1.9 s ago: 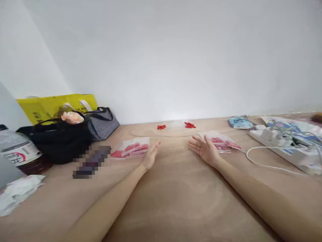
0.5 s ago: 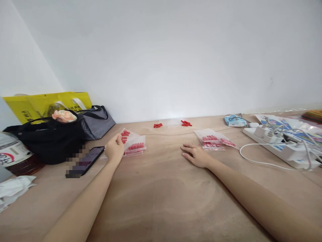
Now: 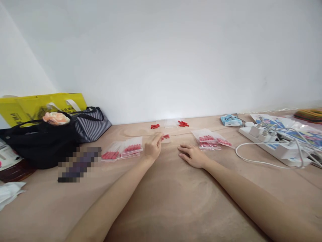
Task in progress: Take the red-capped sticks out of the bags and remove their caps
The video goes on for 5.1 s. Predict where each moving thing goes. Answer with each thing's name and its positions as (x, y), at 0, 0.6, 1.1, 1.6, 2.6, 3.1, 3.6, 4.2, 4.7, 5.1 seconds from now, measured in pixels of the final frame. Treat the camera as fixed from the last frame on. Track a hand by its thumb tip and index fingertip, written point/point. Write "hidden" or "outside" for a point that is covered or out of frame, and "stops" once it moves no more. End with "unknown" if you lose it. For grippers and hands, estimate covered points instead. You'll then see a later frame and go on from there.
clear zip bag: (163, 137) (171, 147) (169, 147) (169, 147) (169, 147) (169, 146) (169, 146) (165, 152) stops
left hand: (160, 137)/(164, 134) (166, 157)/(169, 158) (165, 158)/(166, 159) (165, 157)/(165, 158) (167, 158)/(168, 159) (168, 156)/(169, 157) (168, 156)/(168, 159) (173, 170)/(175, 153) (164, 158)/(166, 152) (164, 158)/(162, 154)
right hand: (181, 155)/(177, 149) (178, 157)/(177, 159) (170, 155)/(173, 160) (174, 158)/(171, 158) (172, 157)/(174, 161) (173, 155)/(174, 158) (171, 156)/(171, 159) (177, 151)/(172, 153) (176, 156)/(175, 155) (175, 161)/(172, 146)

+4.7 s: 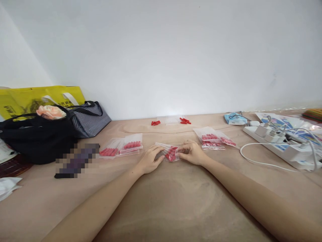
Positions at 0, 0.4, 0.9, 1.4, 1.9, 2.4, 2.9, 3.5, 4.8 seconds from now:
bunch of red-capped sticks: hidden hidden hidden (171, 153) (173, 153) (178, 152) (183, 148) (205, 134) (188, 140)
left hand: (164, 156)/(167, 150) (165, 157)/(162, 152) (166, 155)/(159, 153) (166, 156)/(159, 152) (166, 156)/(159, 153) (165, 155)/(159, 153) (164, 155)/(160, 153) (164, 155)/(162, 148) (164, 155)/(163, 150)
right hand: (177, 155)/(176, 153) (175, 160)/(172, 144) (172, 161)/(175, 155) (174, 159)/(176, 155) (178, 158)/(177, 155) (178, 158)/(176, 155) (179, 154)/(178, 150) (202, 137)/(201, 135) (193, 146)/(188, 143)

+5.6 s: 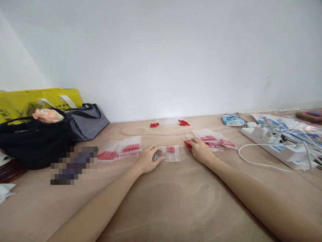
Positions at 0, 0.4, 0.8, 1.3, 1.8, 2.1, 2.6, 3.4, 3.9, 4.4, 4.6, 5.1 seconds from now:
pair of red-capped sticks: (168, 149) (168, 149) (171, 152) (174, 155) (182, 149) (200, 130) (191, 136) (176, 141) (176, 140) (174, 141) (175, 142) hidden
left hand: (163, 157)/(162, 153) (163, 157)/(163, 153) (163, 156)/(165, 149) (163, 158)/(167, 150) (162, 158)/(166, 149) (156, 153)/(162, 148) (160, 155)/(163, 150) (160, 155)/(162, 150) (160, 155)/(162, 150) (160, 155)/(162, 150) (160, 155)/(162, 151) (163, 158)/(164, 151)
right hand: (194, 146)/(188, 145) (181, 152)/(179, 153) (175, 157)/(177, 154) (176, 158)/(179, 156) (181, 151)/(181, 150) (198, 131)/(199, 130) (193, 142)/(187, 141) (187, 147)/(186, 142) (190, 145)/(184, 140) (180, 145)/(175, 141) (176, 145)/(173, 143) (181, 146)/(179, 144)

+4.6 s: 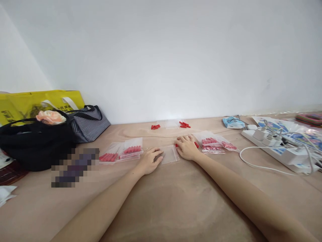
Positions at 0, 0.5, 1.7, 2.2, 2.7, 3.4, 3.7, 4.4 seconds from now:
clear zip bag: (168, 155) (166, 155) (120, 140) (121, 143) stops
clear zip bag: (133, 146) (133, 146) (133, 146) (133, 145) (155, 145) (160, 150) stops
pair of red-capped sticks: (177, 144) hidden (185, 141) stops
left hand: (161, 157)/(164, 153) (165, 160)/(166, 153) (113, 147)/(114, 150) (134, 156)/(133, 155) (158, 150)/(157, 152) (164, 160)/(165, 163) (165, 162)/(166, 164) (166, 164)/(165, 164)
right hand: (178, 147)/(175, 145) (182, 148)/(180, 146) (185, 156)/(182, 157) (183, 157)/(180, 154) (183, 154)/(184, 152) (173, 159)/(170, 157) (175, 159)/(172, 160) (173, 159)/(170, 160)

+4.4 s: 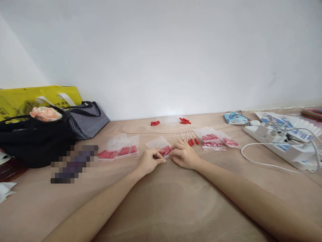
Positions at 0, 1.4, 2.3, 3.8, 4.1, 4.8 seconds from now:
clear zip bag: (159, 147) (160, 146) (163, 149) (164, 157) stops
left hand: (166, 161)/(165, 160) (167, 157)/(170, 159) (157, 149)/(158, 153) (158, 161)/(162, 151) stops

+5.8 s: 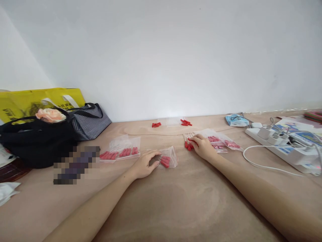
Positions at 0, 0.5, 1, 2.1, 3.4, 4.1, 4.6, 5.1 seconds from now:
pair of red-capped sticks: (189, 140) (183, 142) (180, 139) (181, 142) hidden hidden hidden hidden
bunch of red-capped sticks: (164, 161) (164, 161) (164, 161) (164, 161) (167, 158) (172, 156) (177, 150) (191, 134)
right hand: (192, 141)/(188, 143) (187, 146)/(186, 145) (181, 143)/(180, 144) (181, 146)/(179, 142) (169, 168)/(172, 163) (175, 161)/(173, 158) (181, 156)/(177, 150) (191, 132)/(193, 132)

